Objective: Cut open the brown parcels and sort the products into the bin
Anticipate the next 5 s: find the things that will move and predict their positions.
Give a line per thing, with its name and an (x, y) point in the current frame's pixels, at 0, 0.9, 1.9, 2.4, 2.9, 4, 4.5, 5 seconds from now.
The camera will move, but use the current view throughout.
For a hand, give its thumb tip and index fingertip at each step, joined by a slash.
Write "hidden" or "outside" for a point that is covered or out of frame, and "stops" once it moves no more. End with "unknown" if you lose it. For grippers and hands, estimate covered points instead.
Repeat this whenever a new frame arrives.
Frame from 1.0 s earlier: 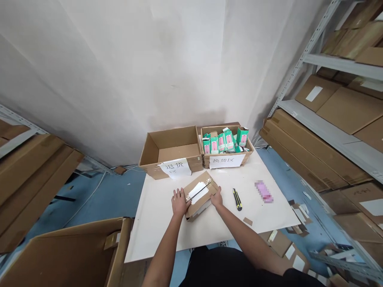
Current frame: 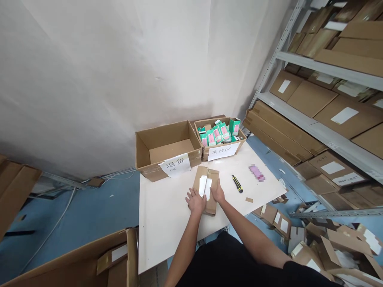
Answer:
brown cardboard parcel with white label: (206, 190) (204, 189) (207, 189) (207, 189) (207, 189) (183, 198) (166, 203) (165, 204)
small green and pink product box: hidden (201, 196) (201, 196) (200, 196) (202, 186) (205, 176) (204, 186) (206, 186)
left hand: (204, 195)/(194, 188) (192, 194)/(196, 192) (196, 202)/(200, 195) (205, 214)/(199, 211) (204, 214)/(199, 212) (179, 218)/(177, 225) (161, 227)/(158, 232) (187, 196)/(189, 189)
right hand: (211, 186)/(219, 177) (204, 191)/(214, 178) (211, 197)/(206, 193) (205, 213)/(196, 195) (208, 188)/(203, 180) (212, 177)/(210, 168) (204, 189)/(206, 178) (209, 190)/(208, 177)

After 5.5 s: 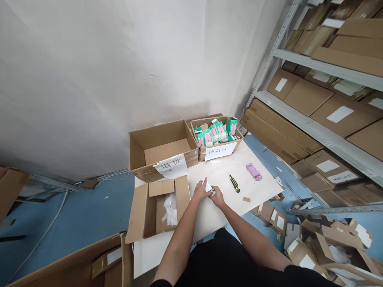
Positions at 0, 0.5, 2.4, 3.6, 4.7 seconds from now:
small green and pink product box: (208, 189) (206, 192) (209, 194) (223, 193) (223, 193)
white tumbler cup: hidden hidden (215, 175) (214, 163) (214, 168)
left hand: (212, 193)/(206, 178) (206, 177)/(203, 176) (213, 196)/(198, 174) (220, 158)/(192, 145) (217, 161)/(202, 153)
right hand: (209, 195)/(208, 187) (212, 195)/(209, 186) (214, 172)/(216, 164) (219, 181)/(217, 152) (215, 182)/(216, 158)

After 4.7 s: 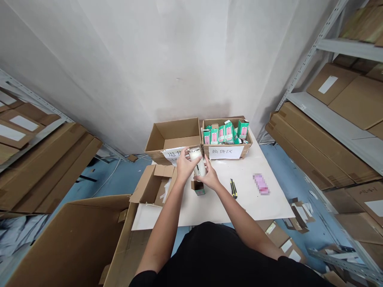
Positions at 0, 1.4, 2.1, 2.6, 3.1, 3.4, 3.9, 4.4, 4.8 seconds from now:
small green and pink product box: (198, 187) (197, 184) (198, 185) (197, 185) (198, 186) (199, 178) (213, 134) (238, 123) hidden
white tumbler cup: (198, 163) (197, 183) hidden hidden hidden hidden hidden hidden hidden
left hand: (200, 157)/(189, 146) (195, 181)/(196, 179) (194, 189)/(196, 185) (193, 186)/(196, 184) (196, 190)/(195, 183) (196, 183)/(195, 177) (211, 142)/(208, 136) (234, 119)/(229, 112) (218, 131)/(214, 122)
right hand: (196, 176)/(205, 155) (201, 185)/(200, 185) (201, 191)/(200, 187) (201, 189)/(199, 188) (199, 192)/(201, 186) (198, 181)/(201, 179) (216, 143)/(218, 137) (242, 117)/(243, 112) (229, 134)/(230, 126)

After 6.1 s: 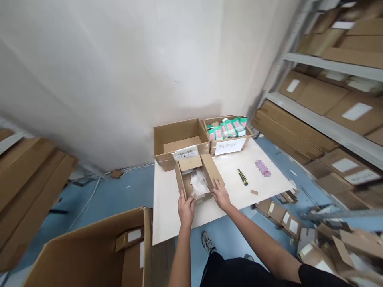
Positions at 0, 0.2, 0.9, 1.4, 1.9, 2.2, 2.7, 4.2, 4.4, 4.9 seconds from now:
brown cardboard parcel with white label: (197, 179) (228, 166) outside outside outside outside hidden hidden hidden hidden
brown parcel with shiny tape and white labels: hidden hidden hidden hidden hidden hidden (150, 255) (150, 255) (150, 253) (164, 243)
left hand: (194, 201)/(195, 201) (224, 190)/(225, 191) outside outside outside (353, 227)/(361, 215) (192, 238)/(189, 221) (137, 276)/(130, 276) (149, 265)/(142, 264) (158, 258)/(151, 258)
right hand: (214, 193)/(212, 195) (246, 190)/(244, 190) outside outside outside outside (214, 222)/(209, 208) (136, 253)/(127, 252) (151, 245)/(144, 243) (171, 234)/(169, 228)

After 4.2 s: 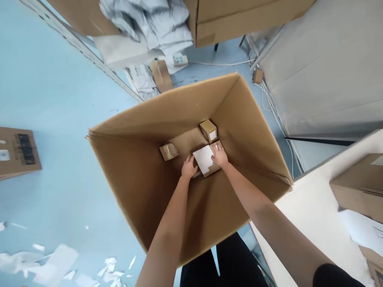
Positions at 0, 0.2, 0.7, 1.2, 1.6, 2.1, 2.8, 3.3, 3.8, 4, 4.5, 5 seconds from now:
brown parcel with shiny tape and white labels: (206, 159) (205, 159) (206, 161) (200, 159) (185, 149) (186, 186) outside outside outside outside outside outside
left hand: (197, 166)/(194, 156) (198, 163)/(197, 154) (197, 160)/(195, 152) (193, 160)/(191, 154) (179, 158)/(175, 150) (148, 194)/(142, 170) unknown
right hand: (213, 156)/(212, 145) (212, 160)/(211, 149) (215, 167)/(218, 161) (204, 164)/(209, 156) (195, 153)/(200, 138) (221, 175)/(241, 129) outside outside outside outside outside outside

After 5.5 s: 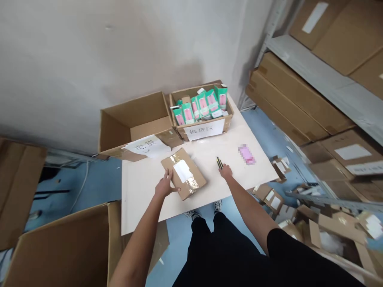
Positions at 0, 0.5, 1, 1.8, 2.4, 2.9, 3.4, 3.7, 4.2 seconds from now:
brown parcel with shiny tape and white labels: (184, 173) (185, 174) (183, 174) (184, 175) (179, 181) stops
yellow and black utility knife: (220, 164) (191, 159) (181, 164) (207, 179) (207, 158) (205, 175) (204, 174) (204, 179) (210, 181)
left hand: (180, 189)/(173, 171) (181, 192)/(174, 170) (184, 190)/(176, 170) (181, 190)/(175, 170) (180, 190)/(176, 183) (185, 190)/(181, 176) stops
right hand: (220, 169)/(223, 167) (193, 165)/(192, 157) (183, 172)/(181, 164) (204, 189)/(207, 178) (201, 163)/(202, 159) (205, 177)/(207, 177) (205, 182)/(206, 177) (204, 187)/(206, 182) (209, 186)/(212, 184)

